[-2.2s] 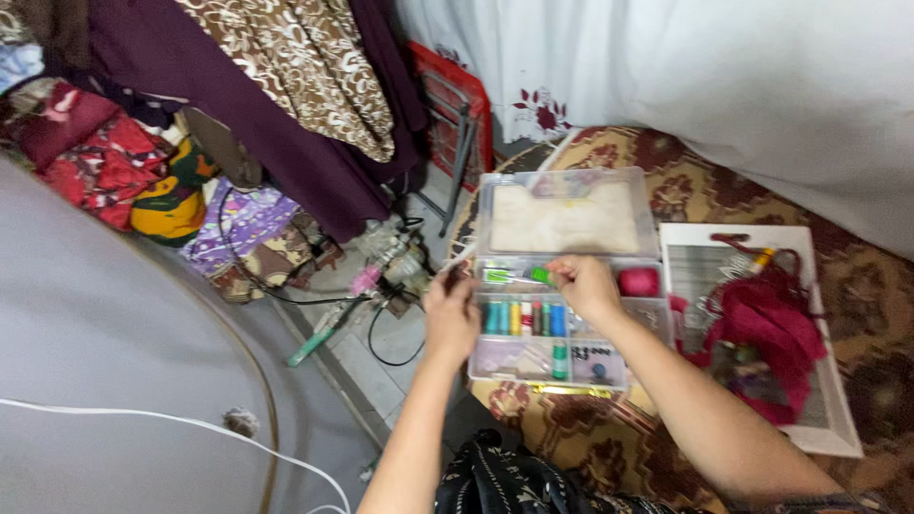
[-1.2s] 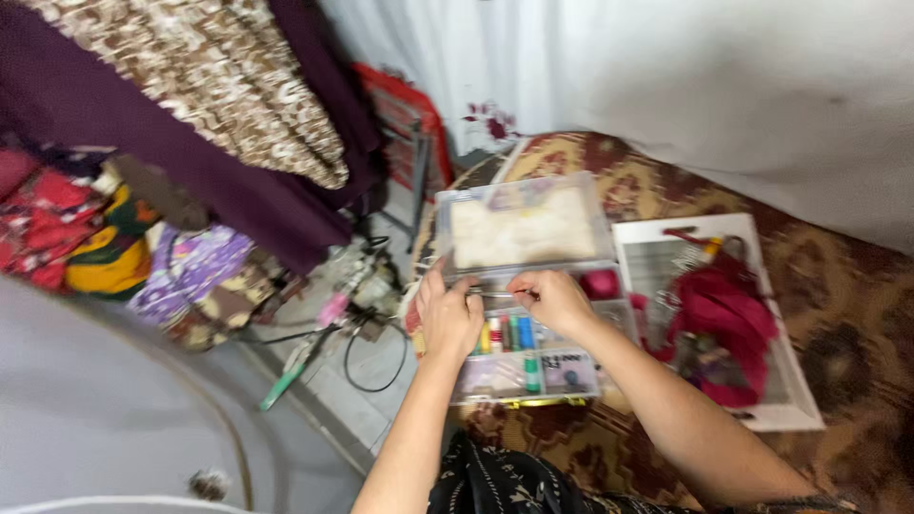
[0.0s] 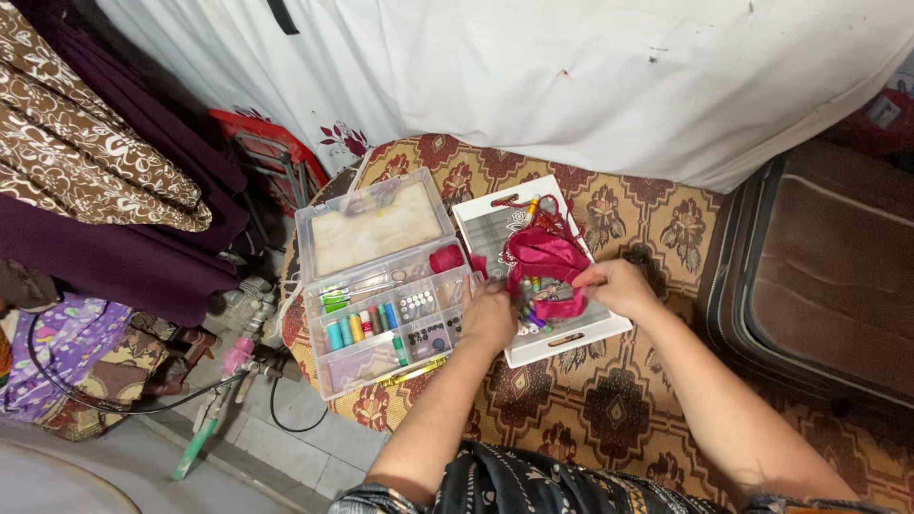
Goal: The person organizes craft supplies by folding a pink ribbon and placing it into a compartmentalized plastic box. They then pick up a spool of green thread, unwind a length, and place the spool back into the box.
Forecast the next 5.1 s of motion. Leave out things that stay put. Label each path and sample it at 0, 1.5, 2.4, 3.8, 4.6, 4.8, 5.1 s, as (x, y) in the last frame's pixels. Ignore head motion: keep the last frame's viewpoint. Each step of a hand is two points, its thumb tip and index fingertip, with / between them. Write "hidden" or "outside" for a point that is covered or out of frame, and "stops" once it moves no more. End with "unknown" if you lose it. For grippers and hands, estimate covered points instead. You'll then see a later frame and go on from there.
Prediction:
pink satin ribbon: (547, 268) (557, 281) (554, 283) (528, 223) (541, 259) (530, 226) (529, 198)
left hand: (511, 310)/(508, 298) (521, 251)/(550, 211) (532, 240)/(532, 237) (474, 188)/(491, 190) (538, 233)/(531, 234) (524, 213)/(523, 221) (518, 188)/(538, 186)
right hand: (583, 294)/(573, 285) (573, 271)/(574, 264) (567, 285)/(568, 246) (536, 271)/(537, 226) (532, 223)/(525, 212) (566, 238)/(563, 199) (547, 253)/(544, 247)

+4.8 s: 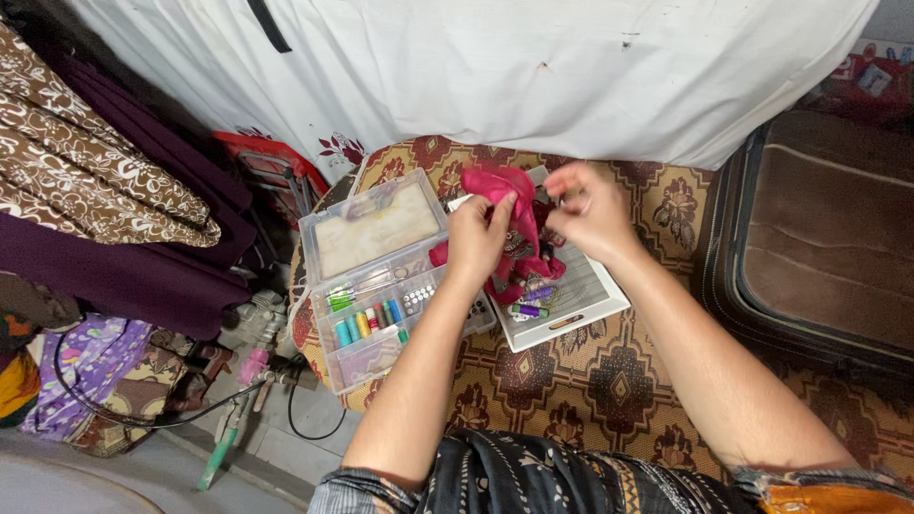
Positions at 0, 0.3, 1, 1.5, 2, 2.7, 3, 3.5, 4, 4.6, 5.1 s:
pink satin ribbon: (514, 207) (511, 181) (522, 219) (514, 205) (479, 181) (485, 188) (433, 177) (381, 186) (432, 208) (548, 297) (510, 409)
left hand: (511, 199)/(511, 208) (500, 172)/(519, 169) (528, 231)/(527, 230) (507, 193)/(519, 178) (466, 161)/(469, 141) (472, 162)/(475, 145) (419, 153)/(405, 137) (349, 149)/(343, 145) (428, 167)/(422, 149) (477, 271)/(470, 292) (448, 349)/(458, 321)
right hand: (552, 220)/(548, 184) (538, 238)/(536, 234) (540, 207)/(524, 191) (527, 244)/(530, 242) (541, 252)/(537, 244) (539, 242)/(538, 243) (557, 260)/(555, 256) (564, 270)/(561, 268) (514, 252)/(501, 200) (540, 290)/(523, 288) (561, 390)/(507, 328)

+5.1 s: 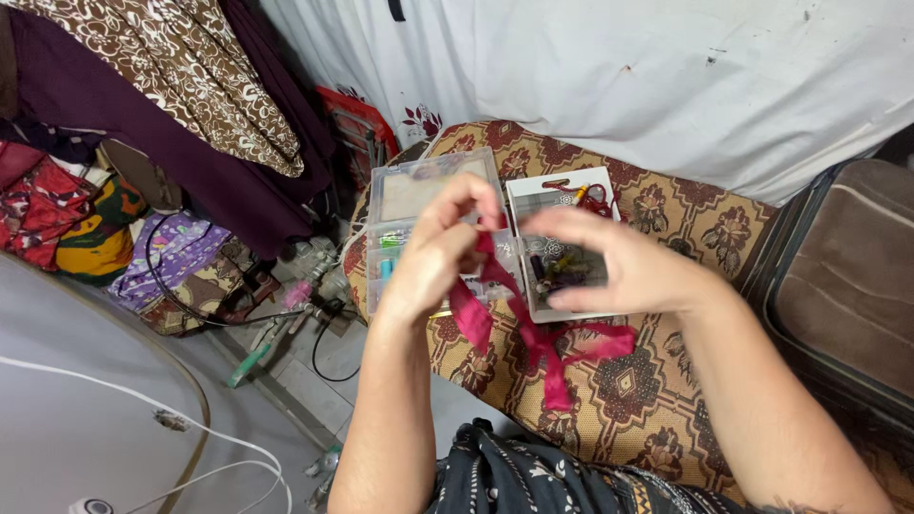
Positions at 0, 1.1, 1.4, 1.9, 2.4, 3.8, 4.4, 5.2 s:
pink satin ribbon: (511, 300) (460, 242) (467, 242) (470, 218) (490, 225) (497, 214) (515, 192) (477, 220)
left hand: (473, 241)/(486, 217) (430, 227)/(468, 226) (434, 229)/(458, 234) (448, 204)/(472, 235) (484, 220)/(504, 200) (467, 198)/(492, 160) (490, 198)/(487, 189) (465, 189)/(487, 214)
right hand: (558, 305)/(524, 237) (488, 234)/(438, 138) (465, 217)/(454, 215) (494, 175)/(505, 180) (504, 224)/(491, 199) (520, 199)/(499, 198) (537, 188)/(516, 192) (500, 253)/(466, 192)

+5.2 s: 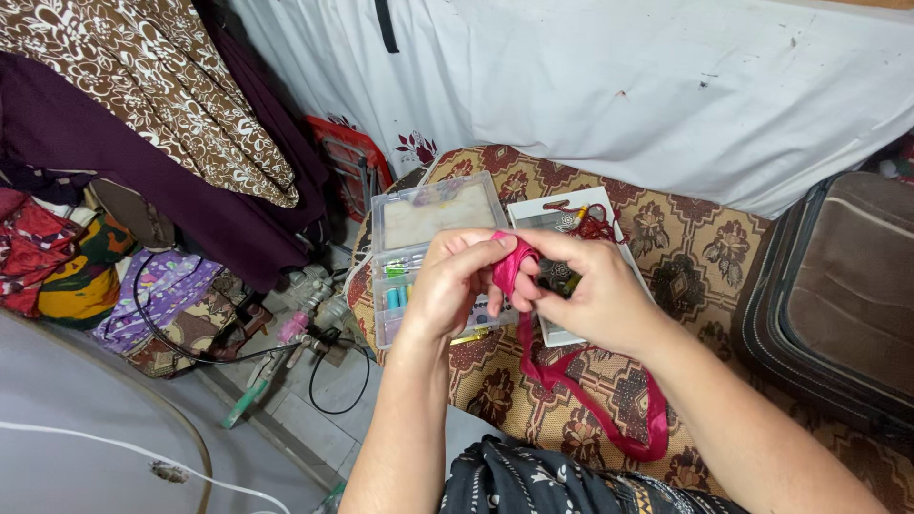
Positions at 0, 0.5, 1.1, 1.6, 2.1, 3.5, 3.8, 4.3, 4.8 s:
pink satin ribbon: (514, 268) (487, 252) (480, 250) (559, 248) (631, 242) (665, 271) (706, 252) (689, 295) (726, 306)
left hand: (503, 239)/(526, 262) (465, 228)/(494, 217) (450, 222)/(484, 208) (536, 250)/(538, 230) (623, 262)/(638, 275) (650, 266)/(697, 214) (651, 278)/(726, 151) (650, 318)/(712, 222) (698, 324)/(712, 264)
right hand: (538, 299)/(500, 239) (506, 269)/(489, 258) (496, 273)/(479, 263) (569, 250)/(546, 240) (675, 209)/(692, 215) (664, 309)/(649, 298) (738, 295)/(696, 268) (714, 338)/(683, 304) (756, 338)/(715, 313)

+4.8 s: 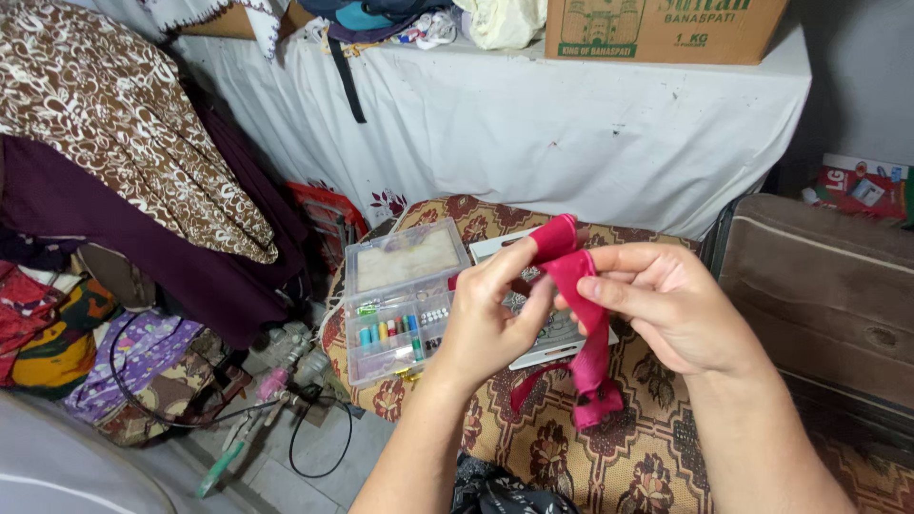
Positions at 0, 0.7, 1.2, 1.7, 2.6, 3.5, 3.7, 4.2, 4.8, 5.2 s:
pink satin ribbon: (567, 264) (533, 294) (530, 288) (512, 264) (359, 227) (495, 250) (492, 254) (506, 252) (533, 251) (545, 259)
left hand: (550, 279)/(547, 232) (538, 286)/(550, 288) (528, 271)/(547, 276) (492, 238)/(519, 234) (322, 232)/(316, 193) (478, 235)/(502, 222) (470, 227)/(495, 220) (483, 231)/(509, 218) (505, 279)/(529, 218) (534, 278)/(540, 243)
right hand: (590, 285)/(568, 274) (583, 272)/(551, 222) (556, 293)/(529, 281) (537, 297)/(518, 294) (606, 269)/(616, 293) (500, 287)/(487, 281) (503, 291)/(491, 287) (521, 291)/(507, 281) (552, 274)/(528, 278) (563, 276)/(538, 282)

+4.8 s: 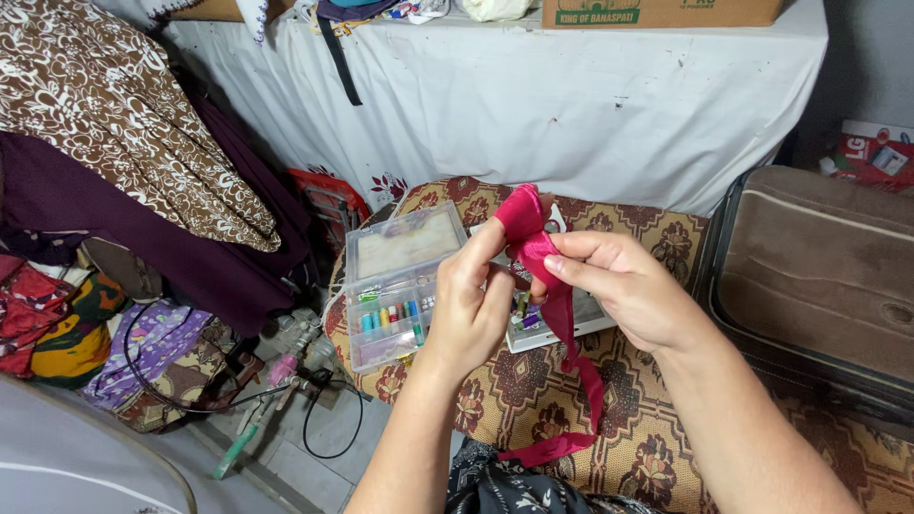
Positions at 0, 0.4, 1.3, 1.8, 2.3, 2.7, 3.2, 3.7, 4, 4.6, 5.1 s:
pink satin ribbon: (530, 238) (544, 247) (544, 281) (530, 265) (533, 253) (559, 279) (555, 280) (527, 267) (524, 249) (515, 222) (528, 239)
left hand: (500, 269)/(524, 204) (532, 267)/(538, 230) (539, 268)/(556, 269) (520, 242)/(545, 247) (515, 231)/(545, 234) (541, 256)/(577, 267) (557, 279)/(580, 286) (520, 249)/(544, 245) (510, 242)/(537, 227) (508, 248)/(512, 185) (521, 256)/(517, 227)
right hand: (551, 262)/(527, 266) (562, 264)/(537, 270) (568, 243)/(554, 197) (561, 279)/(547, 283) (551, 273)/(539, 272) (566, 254)/(549, 239) (572, 239)/(548, 230) (543, 279)/(529, 277) (541, 279)/(531, 291) (559, 264)/(535, 248) (562, 258)/(550, 278)

